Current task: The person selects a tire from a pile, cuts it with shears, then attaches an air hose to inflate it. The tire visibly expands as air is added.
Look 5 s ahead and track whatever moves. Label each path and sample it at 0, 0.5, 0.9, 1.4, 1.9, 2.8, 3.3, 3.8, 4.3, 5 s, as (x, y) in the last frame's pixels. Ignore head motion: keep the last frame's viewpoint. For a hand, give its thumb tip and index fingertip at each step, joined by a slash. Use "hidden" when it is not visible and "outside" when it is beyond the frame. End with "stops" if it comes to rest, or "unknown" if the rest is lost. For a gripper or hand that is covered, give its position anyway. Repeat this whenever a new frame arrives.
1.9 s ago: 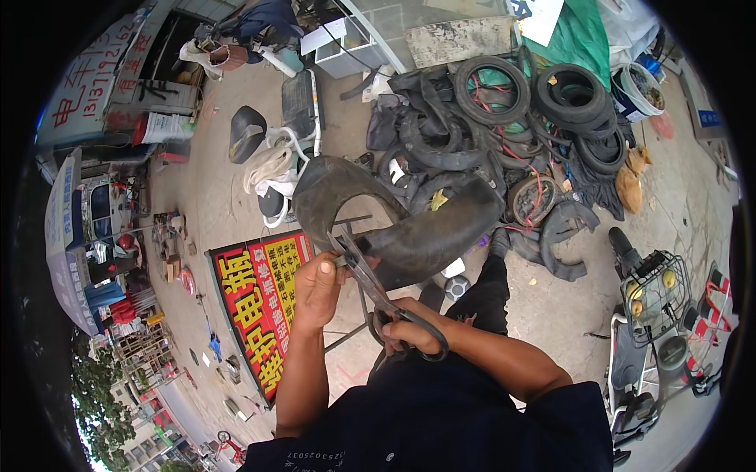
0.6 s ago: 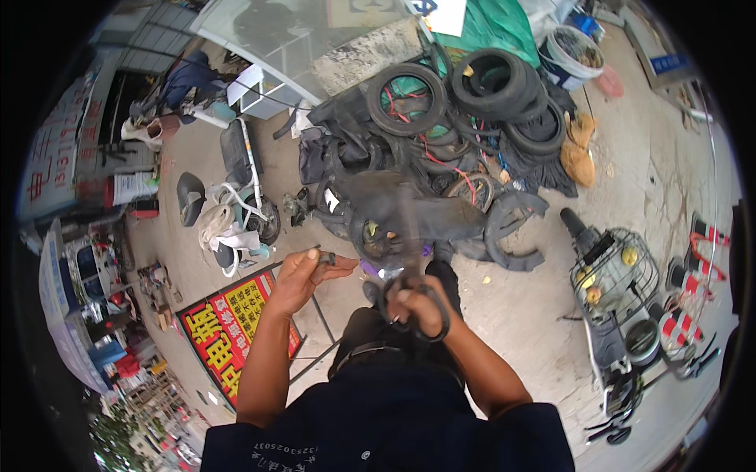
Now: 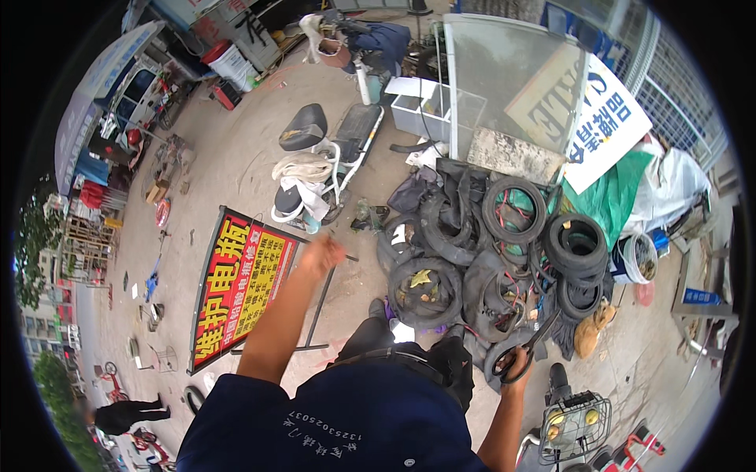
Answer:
large metal shears: (528, 346) (460, 351) (453, 380) (485, 327) (483, 290) (524, 326) (554, 332) (509, 368) (476, 375) (477, 362)
wide black rubber inner tube: (490, 297) (490, 297) (490, 297) (490, 297) (484, 284) (511, 306) (534, 307) (517, 326) stops
left hand: (324, 230)/(333, 238) (312, 253)/(316, 259) (315, 339)/(311, 340) (358, 367)/(349, 374) (358, 378)/(348, 384) (374, 361)/(367, 365) (421, 306)/(414, 304) (481, 266)/(482, 264) (490, 256)/(491, 252) (478, 271)/(474, 266)
right hand: (520, 346)/(512, 354) (446, 353)/(440, 362) (443, 386)/(450, 394) (479, 331)/(486, 334) (477, 296)/(483, 299) (519, 317)/(523, 320) (543, 328)/(548, 330) (500, 365)/(505, 366) (470, 373)/(472, 376) (469, 361)/(470, 362)

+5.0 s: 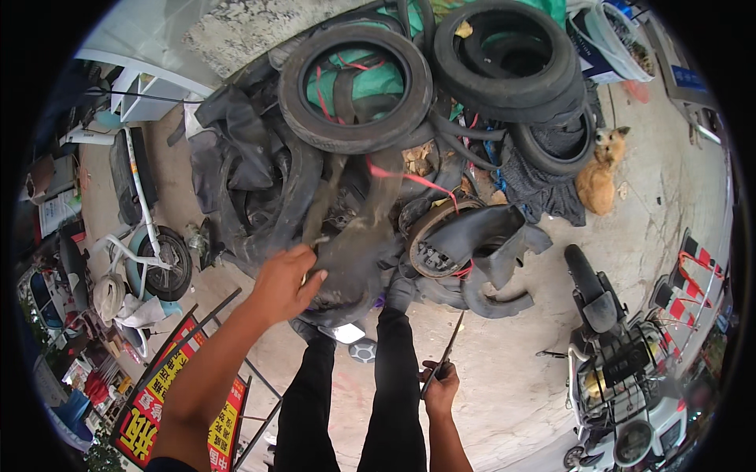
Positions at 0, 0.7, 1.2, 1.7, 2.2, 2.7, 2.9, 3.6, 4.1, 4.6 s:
large metal shears: (442, 360) (344, 424) (142, 467) outside outside outside outside outside outside outside
dusty black rubber inner tube: (352, 242) (121, 450) outside outside outside outside outside (120, 464) (145, 471) (157, 460)
left hand: (321, 276)/(307, 274) (90, 363)/(97, 376) (86, 426)/(90, 445) (169, 431)/(191, 437) outside outside (190, 434)/(201, 439) (125, 434)/(139, 437) (141, 435)/(157, 440) (177, 453)/(191, 445)
right hand: (427, 371)/(430, 366) (314, 432)/(322, 430) outside outside outside outside outside outside outside outside

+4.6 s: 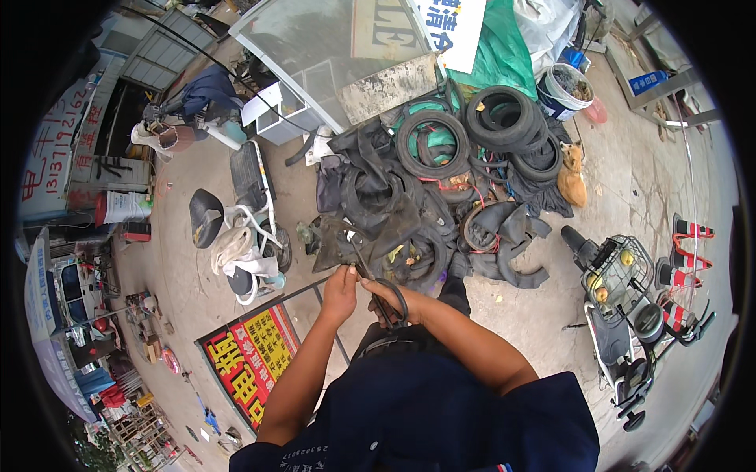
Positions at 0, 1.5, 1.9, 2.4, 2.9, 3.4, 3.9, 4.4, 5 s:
large metal shears: (374, 283) (376, 306) (385, 281) (411, 308) (398, 304) (397, 299) (380, 297) (385, 294) (380, 311)
dusty black rubber inner tube: (366, 236) (380, 260) (375, 254) (384, 247) (363, 269) (383, 248) (368, 251) (373, 248) (350, 271)
small tube valve stem: hidden (335, 278) (342, 260) (329, 250) (344, 266) (358, 274) (351, 272) (349, 267) (323, 254)
left hand: (353, 268)/(354, 278) (335, 279)/(334, 293) (337, 259)/(345, 277) (324, 251)/(326, 265) (340, 269)/(329, 276) (354, 279)/(345, 277) (349, 283)/(338, 277) (341, 276)/(335, 272) (320, 254)/(324, 265)
right hand: (365, 276)/(371, 308) (381, 324)/(390, 325) (393, 299)/(402, 296) (415, 328)/(414, 333) (407, 329)/(409, 338) (400, 319)/(405, 328) (377, 319)/(393, 311) (385, 313)/(394, 311) (380, 333)/(377, 342)

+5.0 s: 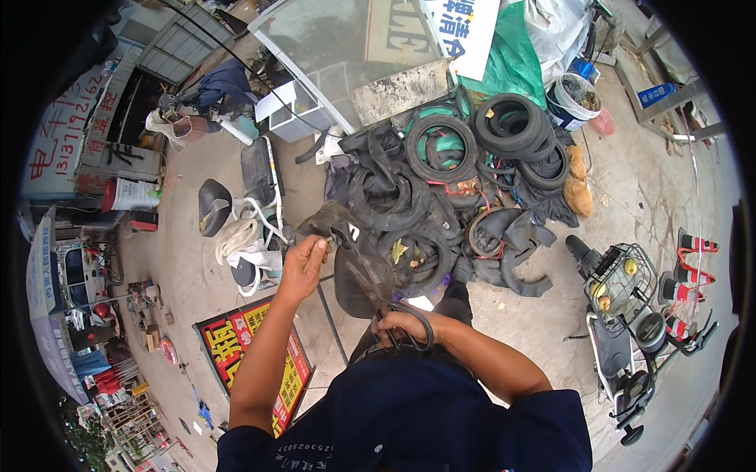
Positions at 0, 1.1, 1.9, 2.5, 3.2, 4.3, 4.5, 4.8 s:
large metal shears: (380, 301) (368, 299) (363, 298) (357, 291) (344, 292) (496, 266) (499, 282) (481, 294)
dusty black rubber inner tube: (352, 260) (371, 264) (371, 251) (369, 259) (379, 258) (441, 217) stops
small tube valve stem: (327, 241) (331, 276) (329, 278) (328, 278) (310, 273) (325, 260) hidden hidden
left hand: (324, 241)/(327, 252) (327, 284)/(326, 274) (326, 283)/(324, 273) (330, 287)/(330, 288) (299, 275)/(317, 288) (317, 252)/(327, 262) (207, 271)/(219, 271) (271, 289)/(276, 292)
right hand: (379, 323)/(375, 333) (375, 322)/(367, 325) (358, 322)/(370, 328) (367, 321)/(370, 316) (358, 326)/(364, 327) (485, 270)/(489, 279) (490, 289)/(493, 296) (468, 299)/(472, 309)

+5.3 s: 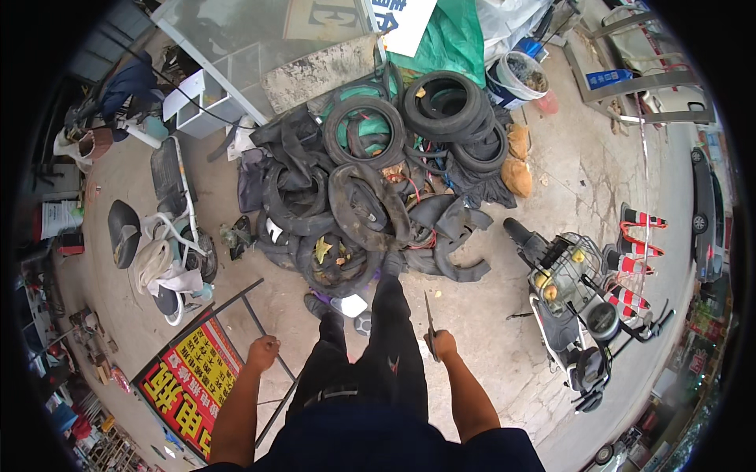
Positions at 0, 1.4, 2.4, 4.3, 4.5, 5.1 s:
large metal shears: (431, 330) (418, 308) (423, 316) (425, 341) (432, 343) (430, 335)
dusty black rubber inner tube: (367, 206) (353, 145) (330, 116) stops
black scooter tire: (364, 132) (364, 132) (364, 132) (343, 141) stops
left hand: (278, 343)/(276, 343) (361, 110)/(352, 104) (384, 203)/(383, 196) (332, 174)/(344, 155) (372, 182)/(379, 169) (390, 176)/(387, 175)
right hand: (425, 335)/(433, 343) (410, 312)/(413, 319) (409, 318)/(413, 319) (413, 339)/(412, 348) (412, 342)/(409, 353) (419, 336)/(415, 341)

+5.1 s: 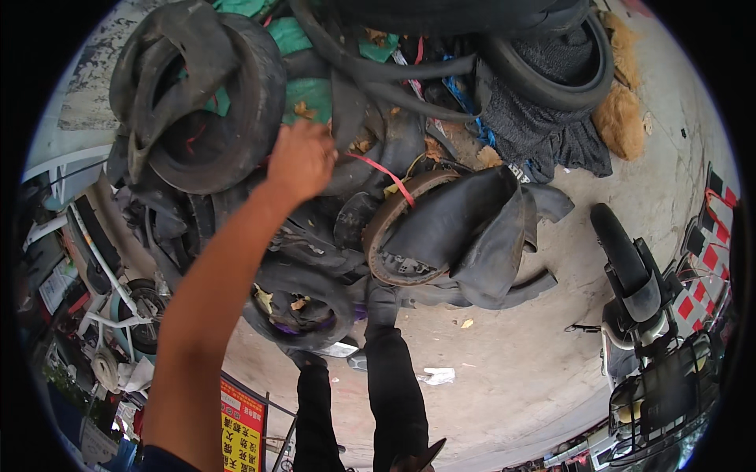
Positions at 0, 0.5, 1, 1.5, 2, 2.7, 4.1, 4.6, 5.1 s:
large metal shears: (428, 455) (415, 454) (414, 461) (384, 435) outside outside hidden hidden hidden
narrow black rubber inner tube: (360, 142) (365, 183) (367, 179) (340, 296) (243, 384) outside hidden hidden hidden
left hand: (330, 153)/(323, 149) (388, 304)/(396, 280) (370, 230)/(350, 241) (281, 364)/(272, 374) (230, 426)/(231, 427) outside unknown
right hand: (409, 458)/(401, 468) (399, 454)/(391, 464) (388, 463)/(396, 467) (374, 448)/(384, 453) outside outside unknown

